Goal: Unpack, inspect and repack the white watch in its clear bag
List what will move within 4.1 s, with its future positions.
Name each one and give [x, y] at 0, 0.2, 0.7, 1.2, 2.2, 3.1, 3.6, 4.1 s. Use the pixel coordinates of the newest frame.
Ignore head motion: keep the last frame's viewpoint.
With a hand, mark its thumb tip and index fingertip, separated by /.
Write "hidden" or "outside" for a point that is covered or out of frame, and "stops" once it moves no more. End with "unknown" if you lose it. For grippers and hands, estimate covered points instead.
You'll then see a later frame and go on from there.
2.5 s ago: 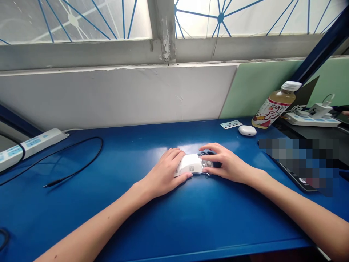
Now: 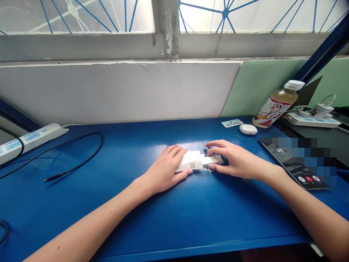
white wristwatch: [212, 159] [211, 159] [208, 150] [218, 138] [231, 149] [198, 153] [200, 153] [201, 158]
clear plastic bag with white label: [192, 161] [192, 161] [193, 160] [195, 162] [202, 162] [186, 158] stops
left hand: [192, 172]/[190, 155] [191, 172]/[190, 155] [192, 171]/[190, 152] [192, 172]/[190, 153] [195, 166]/[203, 151] [205, 154]/[214, 164] [206, 157]/[214, 167] [207, 161]/[216, 173]
right hand: [212, 167]/[208, 160] [208, 167]/[202, 159] [219, 145]/[210, 143] [233, 129]/[226, 127] [215, 155]/[223, 152] [200, 124]/[183, 127] [204, 125]/[183, 129] [204, 126]/[181, 129]

